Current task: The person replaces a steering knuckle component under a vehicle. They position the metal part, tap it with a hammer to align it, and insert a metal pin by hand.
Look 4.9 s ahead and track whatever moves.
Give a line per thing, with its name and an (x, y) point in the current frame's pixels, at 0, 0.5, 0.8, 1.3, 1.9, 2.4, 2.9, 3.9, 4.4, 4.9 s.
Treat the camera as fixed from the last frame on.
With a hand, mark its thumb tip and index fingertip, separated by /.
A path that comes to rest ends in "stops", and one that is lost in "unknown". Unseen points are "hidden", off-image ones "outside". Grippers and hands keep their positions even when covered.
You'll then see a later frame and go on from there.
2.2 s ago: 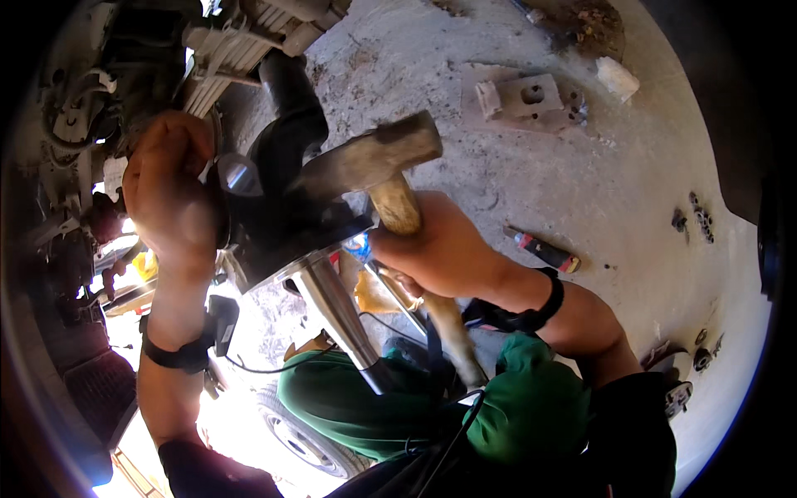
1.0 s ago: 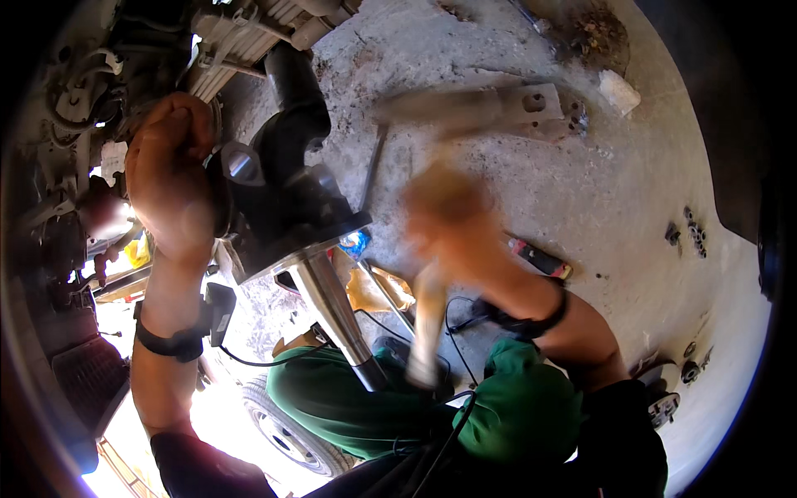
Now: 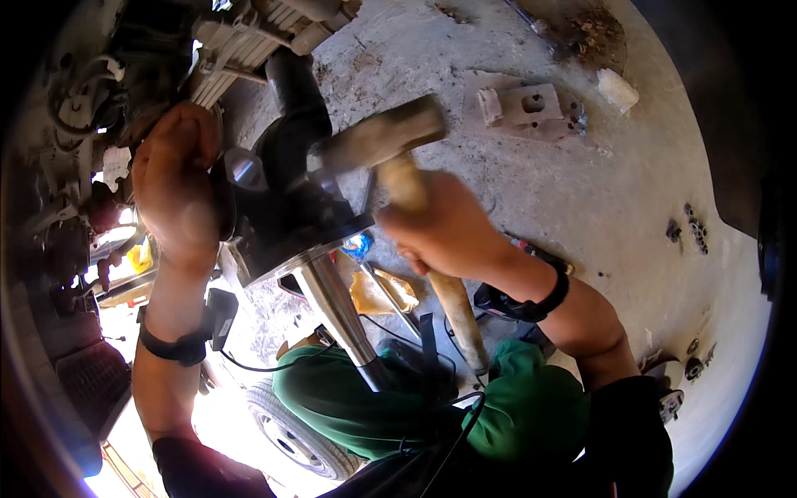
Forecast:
wooden-handled sledgehammer: (411, 205) (468, 179) (396, 213) (514, 211) (526, 244) (529, 351) (534, 290) (562, 294) (504, 273) (482, 210)
left hand: (186, 135)/(196, 150) (179, 137)/(196, 151) (188, 136)/(190, 142) (157, 195)/(155, 170) (455, 273)/(457, 268) (469, 246)/(469, 242) (491, 197)/(495, 199) (513, 206)/(502, 199) (466, 221)/(468, 217) (439, 246)/(436, 242)
right hand: (388, 216)/(408, 225) (424, 190)/(437, 202) (376, 234)/(393, 244) (496, 170)/(504, 180) (517, 207)/(521, 212) (550, 211)/(553, 215) (541, 252)/(545, 253) (547, 252)/(552, 246) (495, 230)/(503, 241) (459, 208)/(464, 214)

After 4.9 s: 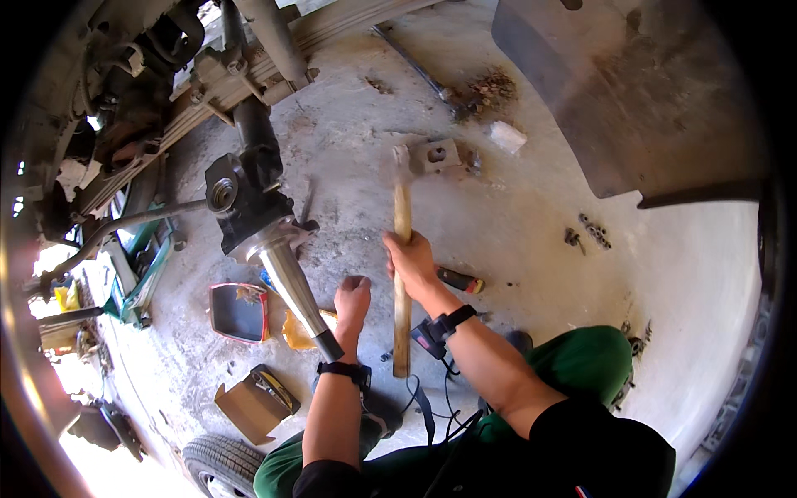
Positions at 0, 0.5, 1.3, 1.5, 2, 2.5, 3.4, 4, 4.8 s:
wooden-handled sledgehammer: (402, 237) (383, 241) (381, 216) (386, 219) (480, 201) (492, 202) (487, 210) (366, 262) (502, 206)
left hand: (366, 280)/(363, 279) (396, 305)/(402, 306) (399, 318)/(384, 315) (398, 338)/(376, 328) (423, 311)/(399, 305) (439, 321)/(409, 315) (436, 338)/(411, 328) (430, 364)/(410, 364) (450, 336)/(421, 335)
right hand: (384, 235)/(388, 242) (370, 246)/(374, 255) (373, 238)/(370, 243) (370, 261)/(369, 272) (447, 204)/(444, 220) (456, 209)/(451, 221) (455, 209)/(453, 223) (369, 276)/(370, 284) (456, 215)/(451, 231)

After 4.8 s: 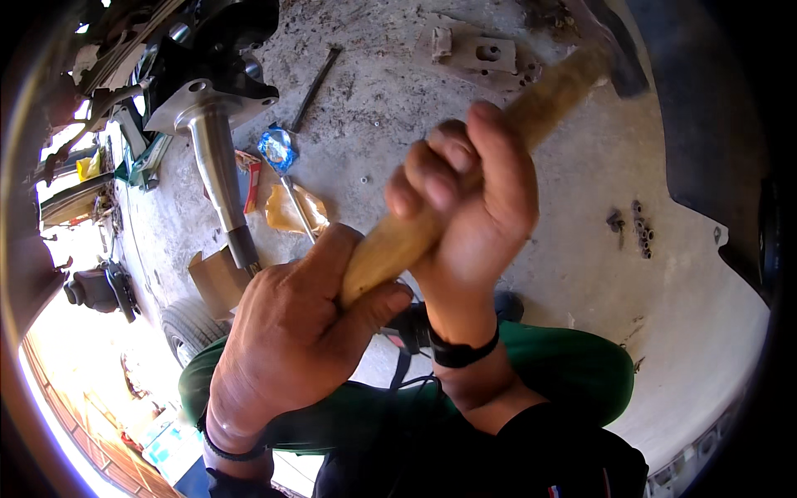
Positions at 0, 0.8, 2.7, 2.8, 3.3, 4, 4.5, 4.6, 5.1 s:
wooden-handled sledgehammer: (517, 131) (355, 112) (312, 116) (539, 123) (532, 121) (257, 158) (202, 151) (278, 114) (333, 110)
left hand: (372, 294)/(347, 274) (355, 292)/(345, 286) (356, 296)/(349, 292) (402, 285)/(363, 265) (391, 290)/(359, 274) (314, 311)/(341, 321) (306, 315)/(328, 310) (344, 305)/(345, 300) (352, 302)/(356, 293)
right hand: (427, 118)/(412, 141) (310, 142)/(310, 164) (275, 155)/(282, 171) (462, 105)/(427, 136) (420, 126)/(400, 145) (248, 215)/(260, 210) (217, 225)/(230, 196) (259, 174)/(277, 159) (284, 179)/(296, 193)

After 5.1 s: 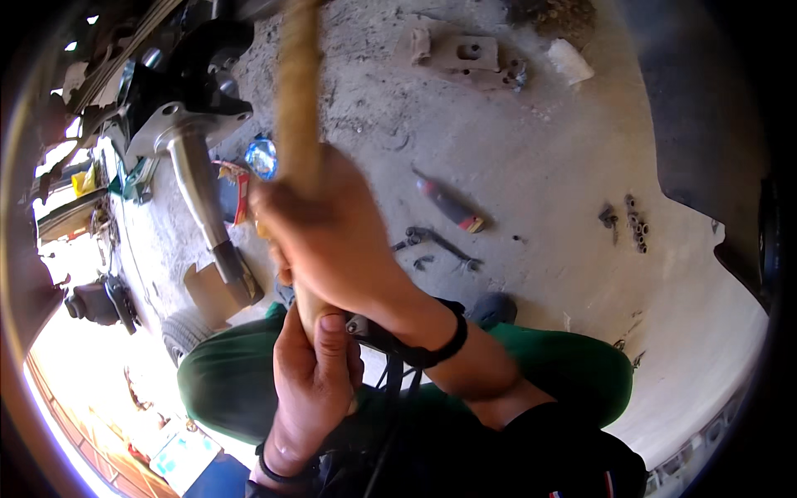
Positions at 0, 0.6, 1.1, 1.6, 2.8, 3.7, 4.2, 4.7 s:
wooden-handled sledgehammer: (299, 131) (341, 113) (431, 113) (417, 115) (261, 156) (384, 165) (324, 185) (324, 185)
steering knuckle with shiny spindle: (179, 118) (179, 118) (179, 118) (179, 118) (179, 118) (179, 118) (179, 118) (192, 130)
left hand: (329, 310)/(336, 301) (342, 296)/(334, 288) (358, 299)/(336, 292) (347, 304)/(324, 292) (299, 310)/(330, 318) (228, 140)/(242, 142) (195, 74)/(201, 69) (185, 82)/(190, 73)
right hand: (258, 199)/(271, 211) (273, 168)/(283, 182) (325, 149)/(333, 164) (295, 156)/(300, 161) (247, 215)/(255, 223) (376, 154)/(384, 161) (314, 112)/(328, 120) (222, 204)/(253, 209)

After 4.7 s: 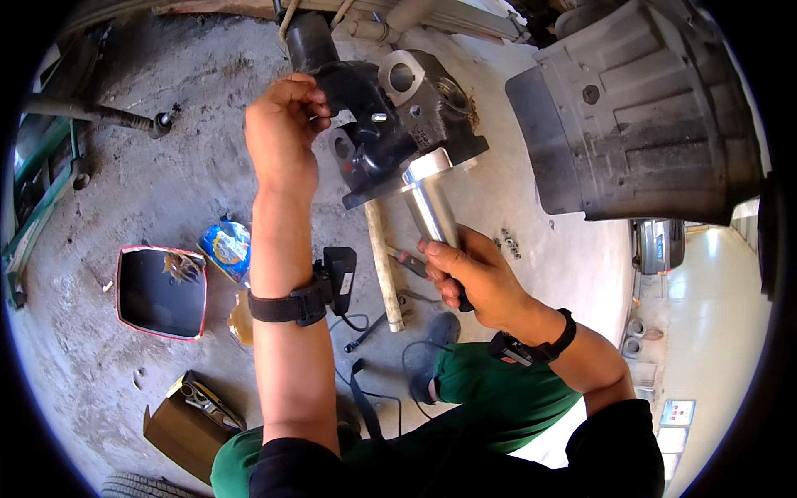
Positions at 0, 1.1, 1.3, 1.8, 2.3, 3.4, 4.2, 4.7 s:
steering knuckle with shiny spindle: (421, 159) (434, 171) (428, 173) (411, 165) (413, 166) (382, 149) (402, 160) (392, 157)
left hand: (303, 88)/(311, 82) (388, 144)/(377, 122) (336, 137)/(336, 131) (373, 221)/(387, 216) (460, 224)/(443, 202) (296, 215)/(289, 256) (424, 225)/(431, 228) (394, 245)/(397, 247)
right hand: (431, 243)/(426, 253) (425, 262)/(439, 245) (426, 266)/(439, 249) (426, 266)/(429, 244) (442, 251)/(425, 229) (256, 243)/(264, 263) (425, 267)/(415, 258) (364, 287)/(357, 259)

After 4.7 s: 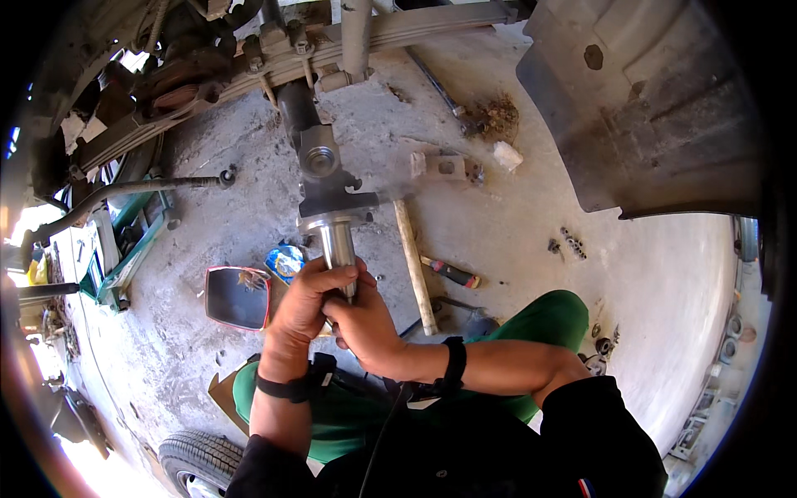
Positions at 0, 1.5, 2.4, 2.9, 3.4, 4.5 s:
steering knuckle with shiny spindle: (330, 205) (342, 195) (346, 207) (343, 198) (357, 200) (313, 192)
left hand: (346, 269)/(362, 268) (397, 253)/(402, 253) (396, 264)/(398, 265) (395, 260)/(400, 259) (429, 257)/(431, 237) (175, 274)/(181, 263)
right hand: (328, 299)/(336, 278) (380, 283)/(378, 274) (378, 288)/(373, 271) (374, 286)/(372, 271) (414, 264)/(407, 248) (240, 241)/(248, 251)

